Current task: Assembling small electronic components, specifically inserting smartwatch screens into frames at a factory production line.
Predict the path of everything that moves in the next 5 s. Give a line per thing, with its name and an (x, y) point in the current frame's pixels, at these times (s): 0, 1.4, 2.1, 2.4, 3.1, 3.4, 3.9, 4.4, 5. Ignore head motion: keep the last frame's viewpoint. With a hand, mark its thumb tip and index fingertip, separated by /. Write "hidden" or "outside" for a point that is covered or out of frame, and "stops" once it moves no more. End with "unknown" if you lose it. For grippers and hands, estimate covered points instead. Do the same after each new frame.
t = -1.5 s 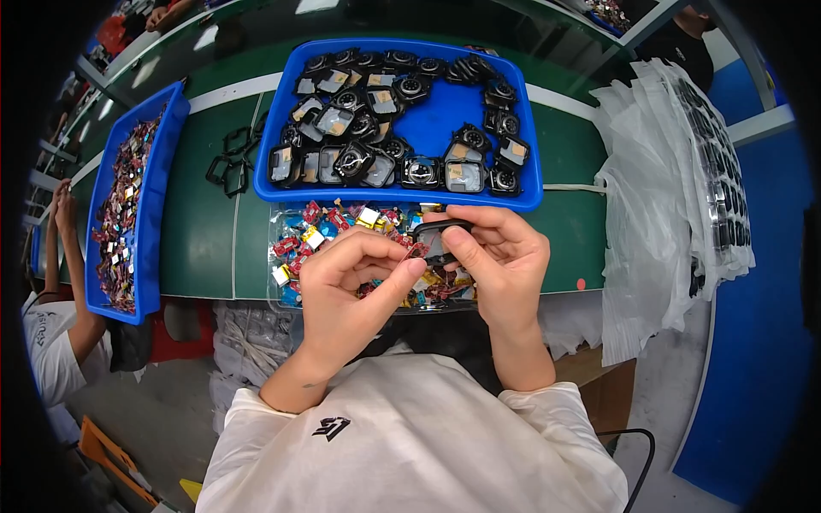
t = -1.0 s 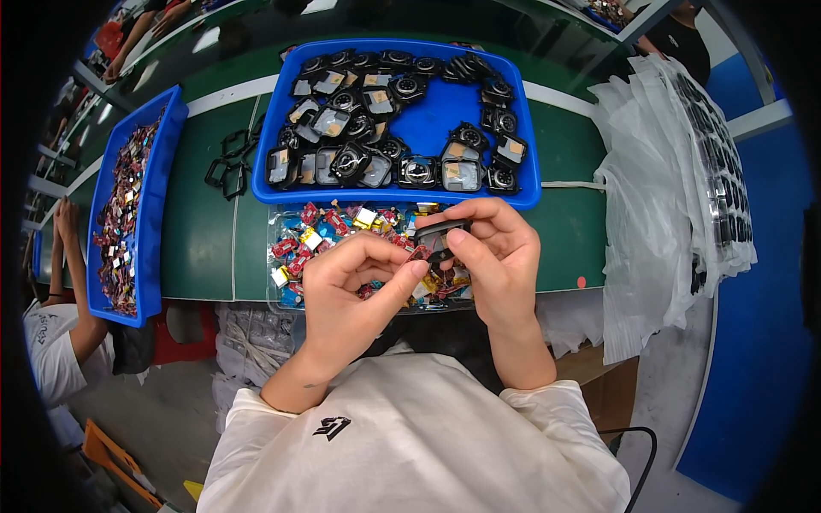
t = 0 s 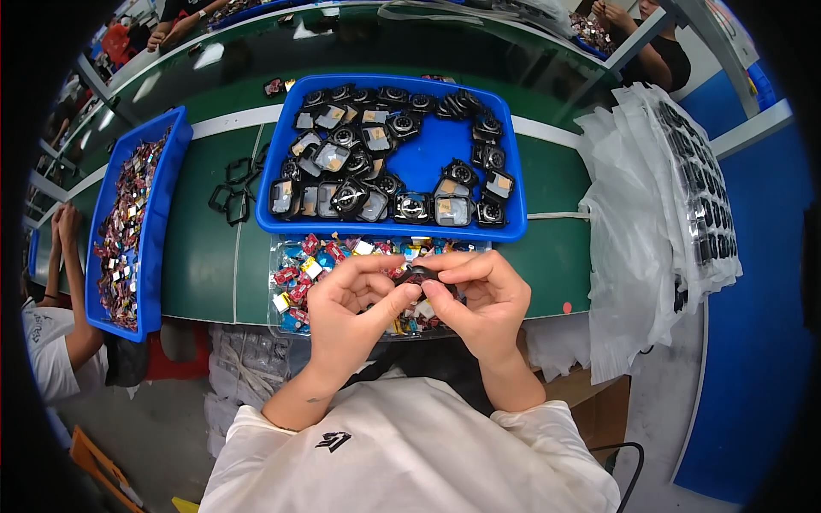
black smartwatch case: (421, 278) (555, 110) (525, 99) stops
small red circuit board with battery: (418, 286) (548, 105) (517, 93) stops
small red circuit board with battery: hidden hidden (413, 258) (424, 257) (439, 296) (449, 321) (452, 343) (445, 329) (443, 316)
left hand: (412, 289)/(402, 270) (392, 279)/(402, 257) (399, 267)/(397, 259) (408, 279)/(415, 264) (420, 307)/(421, 297) (432, 332)/(429, 322) (443, 339)/(446, 337) (436, 325)/(437, 324) (431, 317)/(432, 312)
right hand: (425, 291)/(443, 274) (553, 115)/(559, 112) (428, 257)/(431, 248) (438, 251)/(433, 242) (447, 298)/(450, 285) (457, 311)/(464, 305) (471, 341)/(467, 331) (456, 326)/(460, 320) (446, 316)/(448, 310)

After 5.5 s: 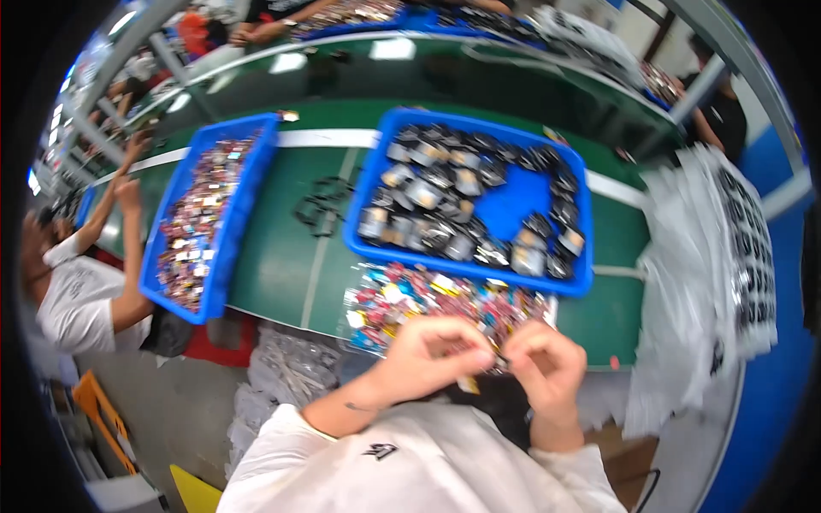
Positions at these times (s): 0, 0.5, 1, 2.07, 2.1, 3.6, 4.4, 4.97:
black smartwatch case: (527, 260) (527, 260) (527, 260) (529, 287) (523, 292) (506, 307) (506, 323) (508, 330)
small red circuit board with battery: (499, 363) (493, 350) (494, 348) (479, 336) (481, 333) (490, 308) (495, 322) (499, 327)
left hand: (485, 359)/(489, 354) (479, 352)/(479, 347) (479, 345)/(480, 344) (471, 341)/(468, 338) (474, 339)/(470, 335) (484, 318)/(486, 305) (485, 332)/(480, 328) (491, 337)/(486, 323)
right hand: (509, 354)/(512, 357) (498, 352)/(505, 351) (505, 348)/(499, 350) (540, 275)/(538, 253) (534, 282)/(530, 259) (517, 306)/(526, 295) (502, 319)/(510, 303) (503, 332)/(515, 319)

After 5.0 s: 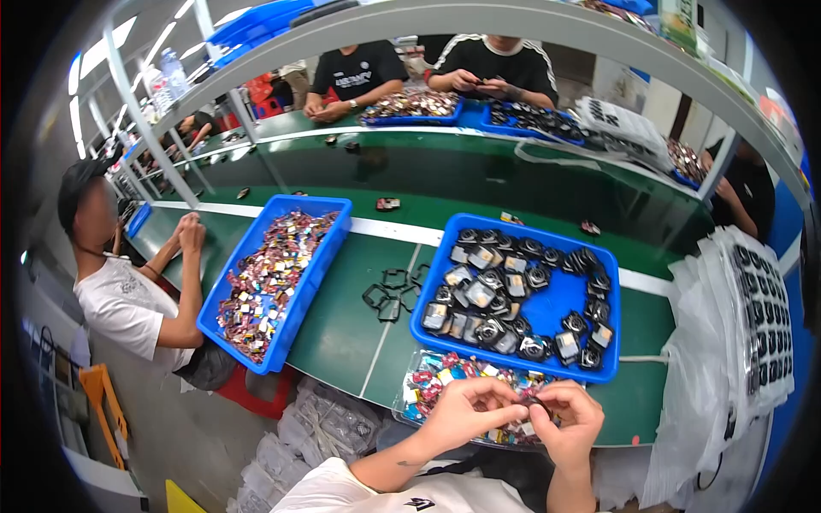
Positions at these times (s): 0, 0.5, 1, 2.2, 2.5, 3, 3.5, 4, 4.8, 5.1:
black smartwatch case: (535, 404) (526, 418) (578, 306) (643, 262) (659, 249) stops
small red circuit board with battery: (527, 401) (518, 420) (569, 305) (641, 260) (659, 247) stops
small red circuit board with battery: hidden hidden hidden hidden hidden hidden hidden (488, 380) (514, 388) (522, 390)
left hand: (520, 410)/(516, 399) (515, 423)/(520, 412) (390, 345)/(392, 331) (376, 342)/(375, 335) (377, 341)/(376, 335) (379, 337)/(378, 332) (429, 359)/(426, 351) (471, 374)/(467, 371) (505, 394)/(508, 383) (508, 400)/(508, 391)
right hand: (531, 406)/(541, 395) (529, 424)/(530, 412) (588, 332)/(584, 312) (646, 233)/(659, 231) (543, 223)/(548, 189) (576, 229)/(587, 200) (583, 327)/(584, 309) (499, 405)/(517, 373) (522, 395)/(523, 388) (533, 392)/(533, 384)

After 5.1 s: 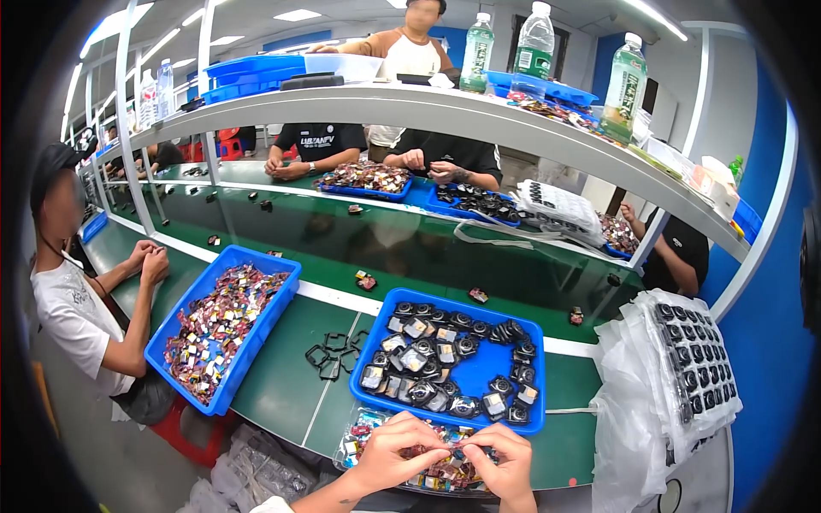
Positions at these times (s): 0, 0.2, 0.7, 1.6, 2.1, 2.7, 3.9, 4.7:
small red circuit board with battery: (457, 446) (456, 447) (464, 449) (463, 473) (452, 467) (458, 464) (439, 462) (436, 454)
left hand: (444, 455)/(443, 446) (449, 454)/(445, 444) (459, 461)/(456, 450) (453, 472)/(453, 467) (444, 465)/(443, 461) (446, 465)/(444, 460) (434, 461)/(433, 459) (431, 457)/(432, 455)
right hand: (467, 448)/(467, 441) (463, 450)/(463, 442) (468, 448)/(471, 444) (465, 467)/(470, 468) (464, 462)/(461, 469) (464, 461)/(465, 459) (504, 431)/(507, 431) (498, 395)/(500, 382)

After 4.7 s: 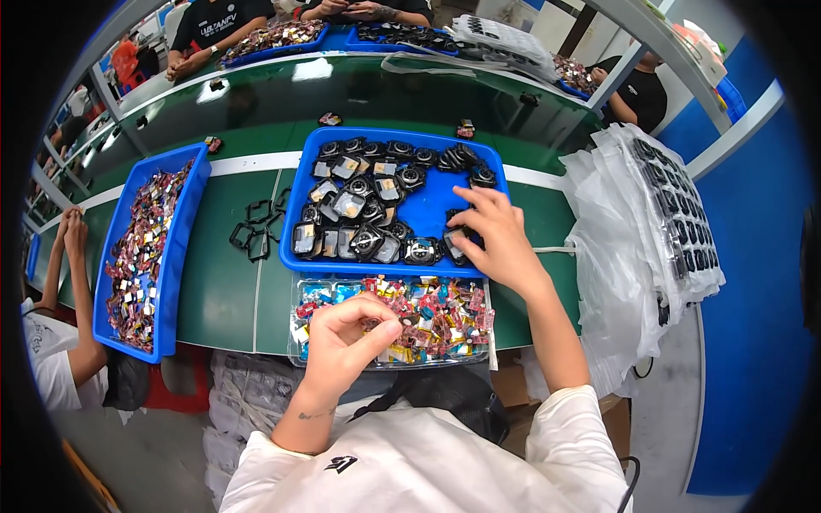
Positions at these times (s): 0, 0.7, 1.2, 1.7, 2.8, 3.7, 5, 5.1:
black smartwatch case: (459, 244) (427, 261) (446, 277) (451, 288) (430, 298) (434, 317) (541, 154) (536, 150)
small red circuit board with battery: (402, 322) (422, 255) (437, 273) (442, 299) (430, 308) (433, 324) (535, 151) (530, 148)
left hand: (396, 328)/(397, 325) (421, 278)/(421, 271) (423, 295)/(423, 281) (432, 309)/(425, 298) (416, 303)/(413, 293) (421, 323)/(414, 312) (218, 275)/(232, 284) (218, 256)/(228, 264)
right hand: (461, 235)/(462, 219) (437, 276)/(438, 246) (453, 278)/(457, 264) (448, 286)/(456, 266) (435, 307)/(442, 296) (443, 316)/(441, 294) (542, 150)/(542, 152) (537, 148)/(537, 151)

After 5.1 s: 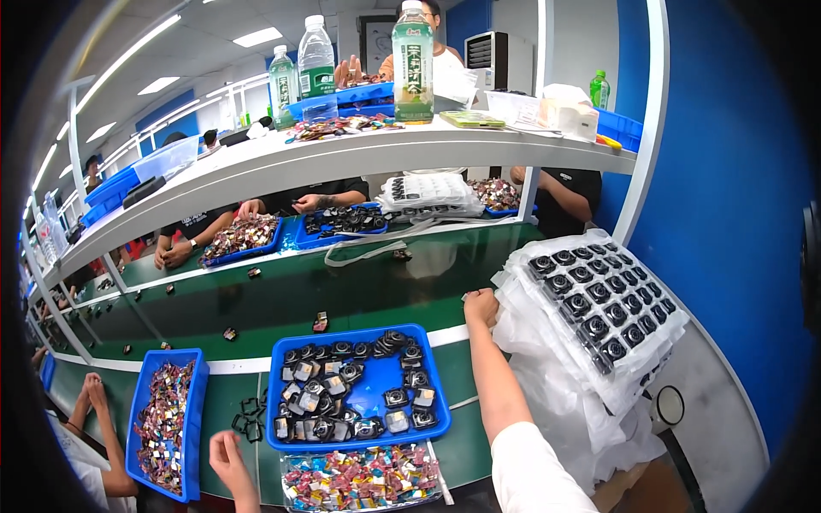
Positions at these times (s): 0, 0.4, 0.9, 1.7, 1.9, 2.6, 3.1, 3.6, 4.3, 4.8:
black smartwatch case: (471, 296) (469, 293) (468, 295) (431, 290) stops
small red circuit board with battery: (464, 298) (463, 295) (463, 296) (431, 290) stops
left hand: (225, 433)/(233, 439) (433, 429)/(436, 414) (547, 466)/(569, 498) (320, 186)/(318, 161) (299, 195)/(273, 163) (270, 222)/(274, 175) (256, 226)/(258, 177) (253, 226)/(252, 182) (254, 228)/(256, 177) (282, 211)/(265, 173)
right hand: (475, 292)/(477, 293) (471, 287)/(474, 287) (470, 292)/(472, 291) (471, 315)/(465, 322) (447, 355)/(446, 362) (446, 381)/(445, 384) (476, 377)/(465, 370) (563, 123)/(575, 107) (572, 134)/(580, 115) (480, 154)/(473, 163)

